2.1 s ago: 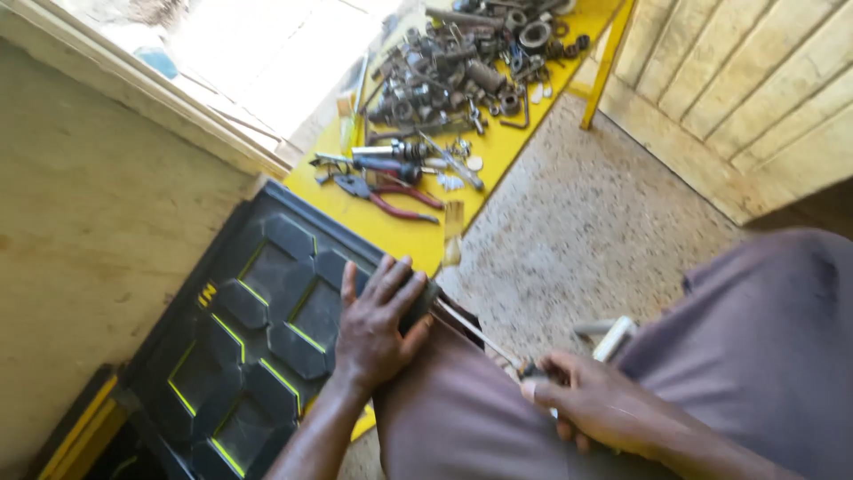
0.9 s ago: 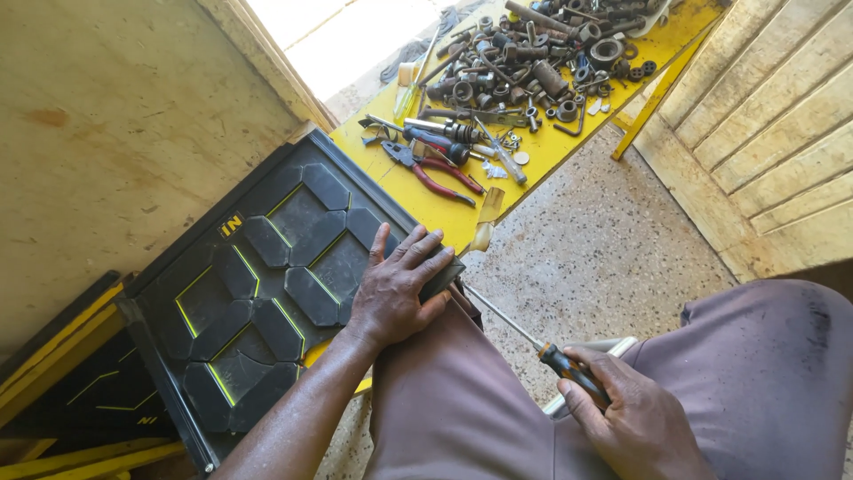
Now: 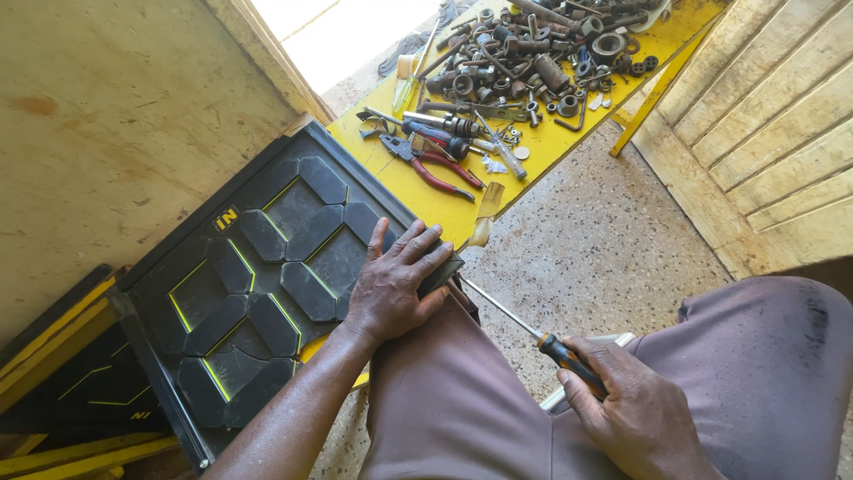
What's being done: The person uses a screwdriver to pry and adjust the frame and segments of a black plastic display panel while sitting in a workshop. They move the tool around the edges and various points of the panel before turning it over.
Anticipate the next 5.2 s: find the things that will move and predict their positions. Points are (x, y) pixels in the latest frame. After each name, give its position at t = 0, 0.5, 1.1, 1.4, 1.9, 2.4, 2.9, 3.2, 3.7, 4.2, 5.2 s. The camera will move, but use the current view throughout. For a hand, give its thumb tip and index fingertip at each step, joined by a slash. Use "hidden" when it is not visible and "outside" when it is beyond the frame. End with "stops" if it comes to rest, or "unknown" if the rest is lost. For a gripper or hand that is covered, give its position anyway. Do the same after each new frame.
right hand: (566, 379)/(564, 341) (564, 379)/(561, 336) (564, 384)/(564, 340) (564, 380)/(561, 342) (567, 377)/(565, 339) (571, 377)/(567, 333) (569, 376)/(565, 329) (571, 379)/(566, 330) (569, 380)/(564, 336) (572, 380)/(570, 332) (568, 344)/(544, 352)

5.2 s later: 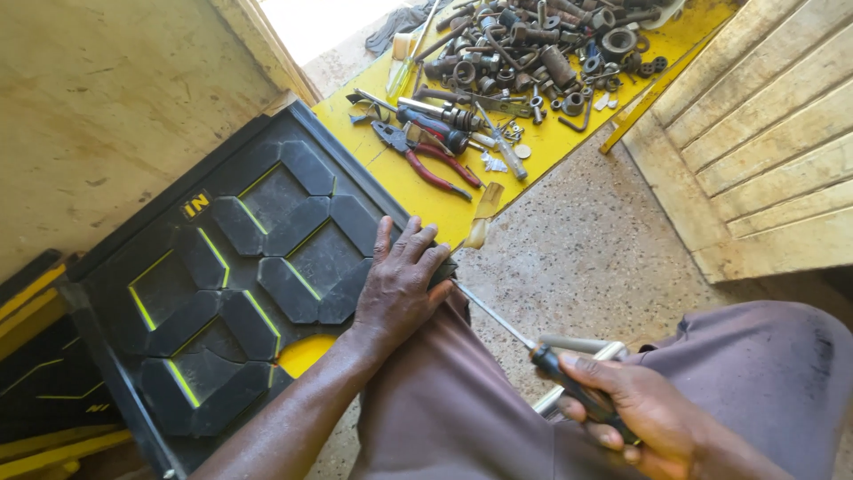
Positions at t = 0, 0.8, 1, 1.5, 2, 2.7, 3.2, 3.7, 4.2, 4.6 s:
screwdriver with black and orange handle: (537, 352) (533, 357) (535, 354) (531, 361) (528, 362) (537, 349) (532, 349) (526, 359) (516, 366) (519, 368)
left hand: (448, 286)/(448, 251) (450, 284)/(449, 250) (448, 284)/(447, 252) (450, 282)/(449, 252) (455, 283)/(450, 251) (455, 284)/(449, 248) (458, 284)/(452, 229) (494, 326)/(518, 324) (487, 317)/(510, 339) (487, 314)/(508, 340)
right hand: (563, 358)/(536, 364) (553, 382)/(551, 380) (544, 383)/(556, 353) (543, 399)/(555, 395) (541, 365)/(533, 395) (554, 345)/(533, 386) (540, 373)/(547, 350) (535, 374)/(537, 357) (528, 422)/(550, 364) (550, 380)/(532, 409)

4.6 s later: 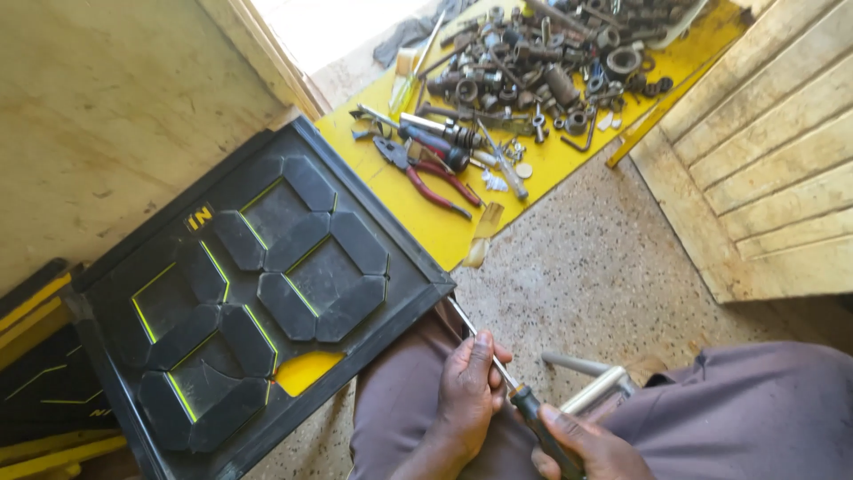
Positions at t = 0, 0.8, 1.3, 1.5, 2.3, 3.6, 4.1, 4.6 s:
screwdriver with black and orange handle: (516, 389) (527, 381) (527, 377) (532, 375) (521, 374) (517, 390) (515, 385) (511, 392)
left hand: (484, 333)/(505, 360) (497, 323)/(512, 351) (493, 318)/(511, 345) (494, 316)/(509, 342) (477, 313)/(502, 340) (477, 316)/(497, 347) stops
right hand: (546, 402)/(528, 432) (559, 394)/(520, 404) (543, 417)/(551, 372) (570, 389)/(542, 391) (538, 426)/(542, 366) (547, 400)/(539, 461) (542, 389)/(507, 416) (514, 414)/(523, 397)

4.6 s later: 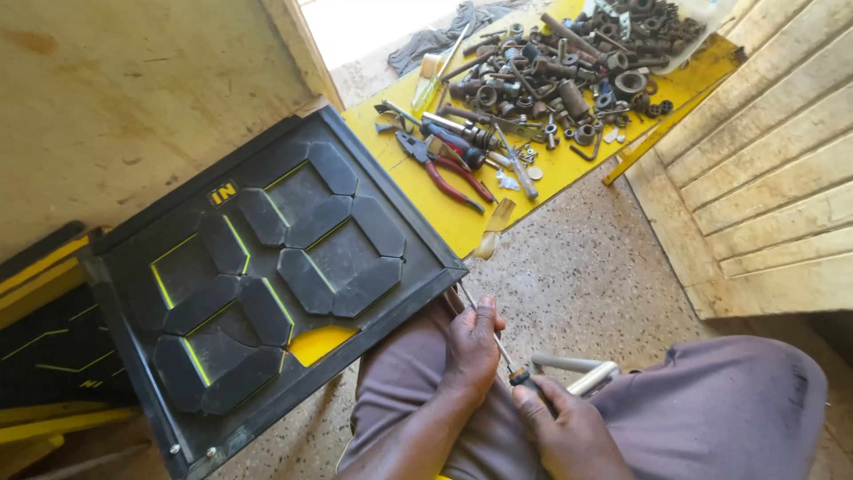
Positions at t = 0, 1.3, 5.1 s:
black plastic digit display panel: (263, 271) (302, 304) (319, 230)
screwdriver with black and orange handle: (514, 373) (509, 287) (622, 254)
strip of tan tape: (311, 107) hidden (573, 233)
left hand: (487, 299)/(501, 329) (474, 394)/(452, 369) (5, 121)/(23, 106)
right hand: (518, 392)/(524, 380) (491, 314)/(488, 315) (596, 276)/(576, 276)

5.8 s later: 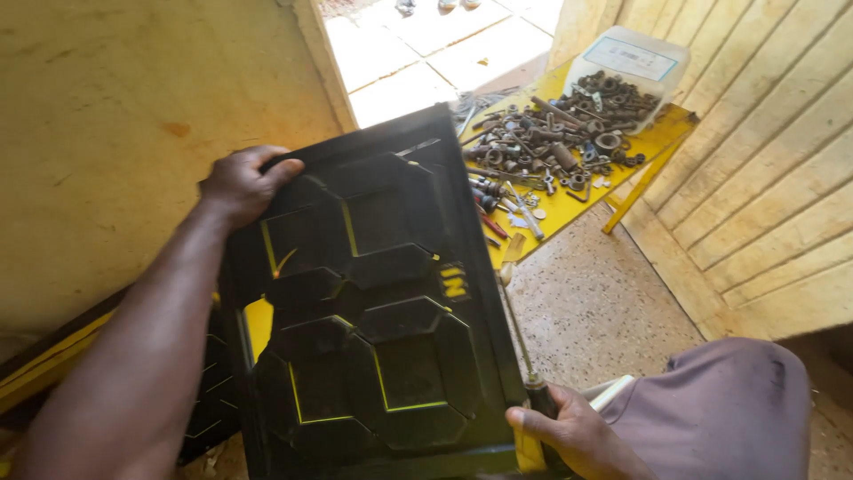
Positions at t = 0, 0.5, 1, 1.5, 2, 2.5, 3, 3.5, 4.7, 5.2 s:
black plastic digit display panel: (367, 300) (441, 284) (442, 300) (364, 318) (360, 306) (362, 306) (364, 322) (365, 337) stops
screwdriver with black and orange handle: (530, 373) (601, 308) (597, 316) (454, 341) (446, 354) (541, 367) (525, 369) (521, 369) (387, 455) (388, 444)
strip of tan tape: (529, 449) outside outside outside outside outside outside outside outside outside
left hand: (297, 163)/(285, 155) (419, 115)/(406, 87) (313, 453)/(325, 451) (257, 423)/(283, 422) outside outside outside outside outside outside
right hand: (514, 405)/(515, 406) (557, 340)/(555, 327) (550, 343)/(548, 332) (433, 366)/(444, 370) (437, 388)/(455, 405) (528, 399)/(523, 395) (507, 397)/(509, 396) (502, 397)/(508, 400) outside/(390, 440) outside/(407, 444)

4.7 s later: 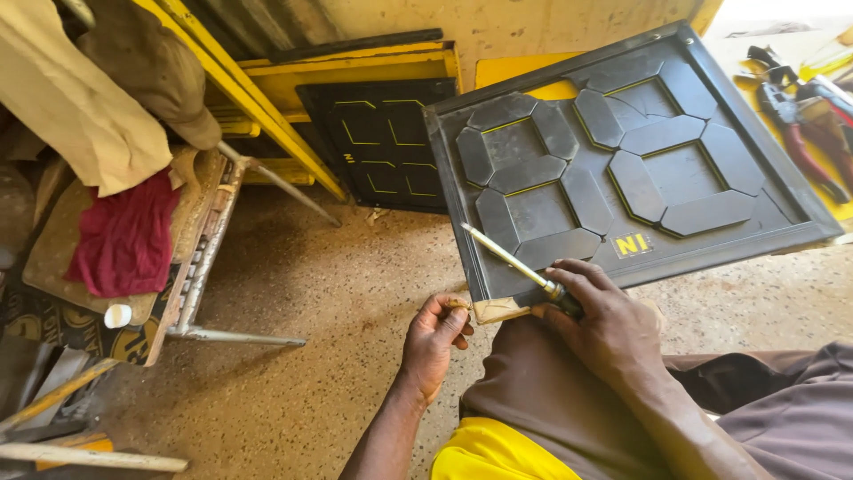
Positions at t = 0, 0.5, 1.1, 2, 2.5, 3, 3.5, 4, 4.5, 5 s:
black plastic digit display panel: (597, 173) (598, 171) (615, 171) (618, 166) (613, 162) (615, 165) (613, 162) (608, 163) (602, 163) (600, 167)
screwdriver with black and orange handle: (540, 280) (546, 274) (558, 271) (566, 262) (567, 263) (571, 262) (572, 260) (574, 258) (574, 257) (584, 283)
strip of tan tape: (493, 311) (494, 314) (540, 352) (505, 289) (498, 299) (501, 297) (504, 299) (450, 335) (482, 297) (461, 344)
left hand: (463, 312)/(464, 306) (491, 359)/(496, 356) (537, 350)/(547, 349) (508, 299)/(505, 294) (505, 306)/(506, 269) (512, 303)/(517, 300) (511, 303)/(521, 299) (449, 316)/(451, 317) (505, 319)/(461, 279) (465, 293)/(466, 298)
right hand: (540, 310)/(549, 272) (535, 303)/(558, 288) (550, 298)/(565, 285) (559, 290)/(575, 282) (559, 287)/(576, 283) (562, 287)/(579, 286) (561, 287)/(581, 284) (560, 285)/(575, 279) (561, 287)/(574, 276) (573, 305)/(583, 281)

